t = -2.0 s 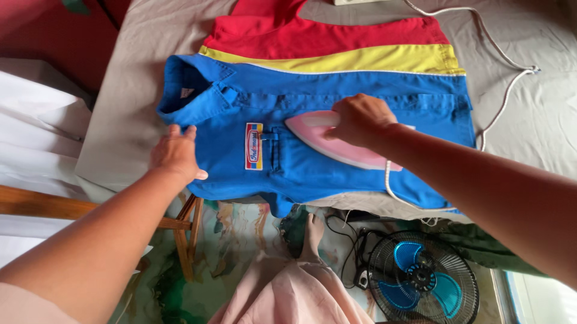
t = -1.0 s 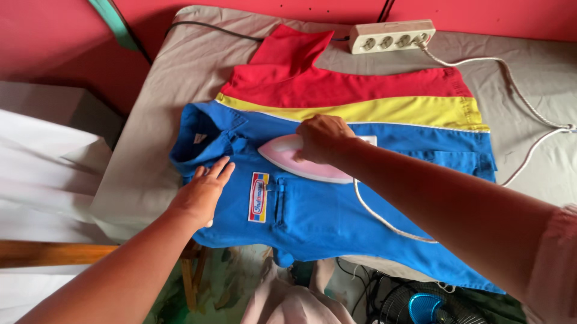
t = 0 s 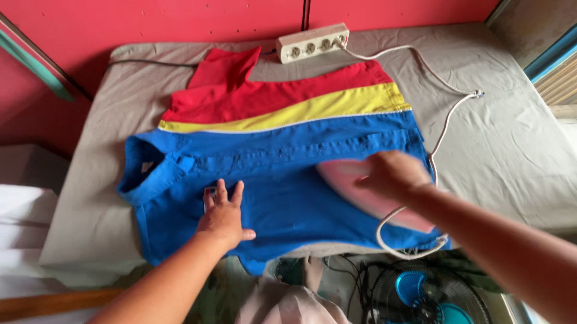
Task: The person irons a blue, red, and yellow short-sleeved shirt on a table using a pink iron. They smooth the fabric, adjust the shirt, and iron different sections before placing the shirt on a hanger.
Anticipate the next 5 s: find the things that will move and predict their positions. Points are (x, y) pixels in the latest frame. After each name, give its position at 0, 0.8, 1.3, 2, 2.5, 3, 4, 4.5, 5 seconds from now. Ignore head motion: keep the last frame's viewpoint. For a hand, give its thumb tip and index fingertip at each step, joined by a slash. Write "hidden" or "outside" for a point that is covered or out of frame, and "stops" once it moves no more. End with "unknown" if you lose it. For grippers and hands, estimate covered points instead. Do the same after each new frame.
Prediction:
blue, red and yellow shirt: (279, 157) (279, 157) (279, 157) (279, 157) (279, 157) (279, 157) (290, 170) (283, 173) (283, 173)
pink iron: (374, 192) (377, 242) (298, 217) (323, 189) (217, 227) (159, 252) (433, 92) (520, 41) (481, 56)
left hand: (255, 234)/(239, 178) (255, 230)/(245, 174) (254, 232)/(229, 172) (250, 238)/(222, 178) (157, 205)/(167, 175) (137, 217)/(151, 188) (165, 154)/(164, 149) (261, 137)/(255, 113) (291, 148)/(280, 110)
right hand: (357, 184)/(368, 169) (359, 219)/(370, 201) (284, 194)/(290, 167) (308, 181)/(315, 160) (223, 205)/(226, 188) (187, 223)/(198, 207) (376, 152)/(383, 138) (471, 75)/(485, 67) (480, 61)/(493, 58)

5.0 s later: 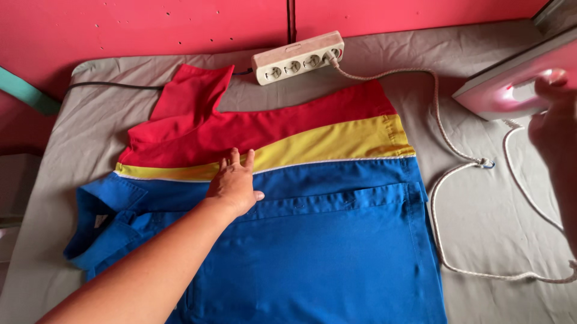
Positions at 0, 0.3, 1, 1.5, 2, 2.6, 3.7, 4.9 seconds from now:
blue, red and yellow shirt: (266, 212) (266, 212) (266, 212) (263, 205) (267, 213) (228, 282) outside outside
pink iron: (523, 83) (538, 77) (386, 273) stops
left hand: (262, 194)/(250, 147) (258, 194)/(248, 148) (84, 232)/(57, 233) (92, 228)/(90, 220) (86, 218)/(90, 220) outside unknown
right hand: (525, 76)/(546, 70) (529, 79)/(557, 69) (335, 195)/(345, 185) (190, 268)/(192, 264) (119, 265)/(130, 257) outside unknown

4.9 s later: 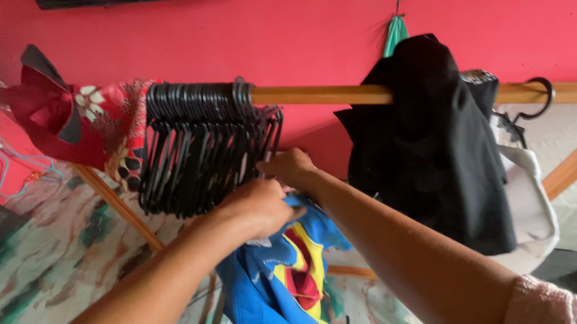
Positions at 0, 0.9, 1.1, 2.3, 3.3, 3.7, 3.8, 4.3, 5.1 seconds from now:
blue, red and yellow shirt: (275, 265) (296, 255) (292, 296) (299, 272) outside (409, 291) (400, 298) outside outside
black plastic hanger: (269, 148) (332, 140) (323, 129) outside outside outside outside (523, 282) (471, 268)
left hand: (304, 210)/(290, 197) (347, 234)/(334, 222) (352, 292)/(325, 282) (385, 176)/(349, 184) outside/(515, 289) (316, 255)/(311, 235) (302, 247)/(307, 230) (398, 191)/(389, 186) (430, 215)/(435, 203)
right hand: (260, 168)/(268, 174) (338, 142)/(334, 145) (349, 122)/(344, 126) unknown

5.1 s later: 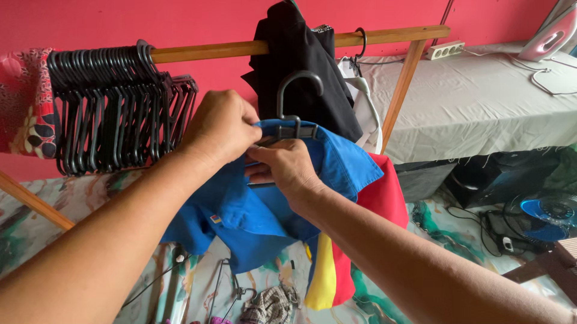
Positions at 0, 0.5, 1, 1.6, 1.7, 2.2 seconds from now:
blue, red and yellow shirt: (279, 221) (250, 229) (234, 252) (221, 182) (224, 161) (231, 150)
black plastic hanger: (293, 148) (284, 157) (262, 155) (203, 75) (199, 60) (208, 67)
left hand: (256, 125)/(260, 119) (257, 156)/(273, 151) (240, 171)/(242, 165) (206, 102)/(200, 103) (207, 91)/(200, 92) (217, 94)/(207, 90)
right hand: (253, 149)/(248, 152) (258, 162)/(249, 168) (259, 161)/(260, 175) (287, 79)/(293, 78) (297, 48)/(311, 37) (277, 19)/outside

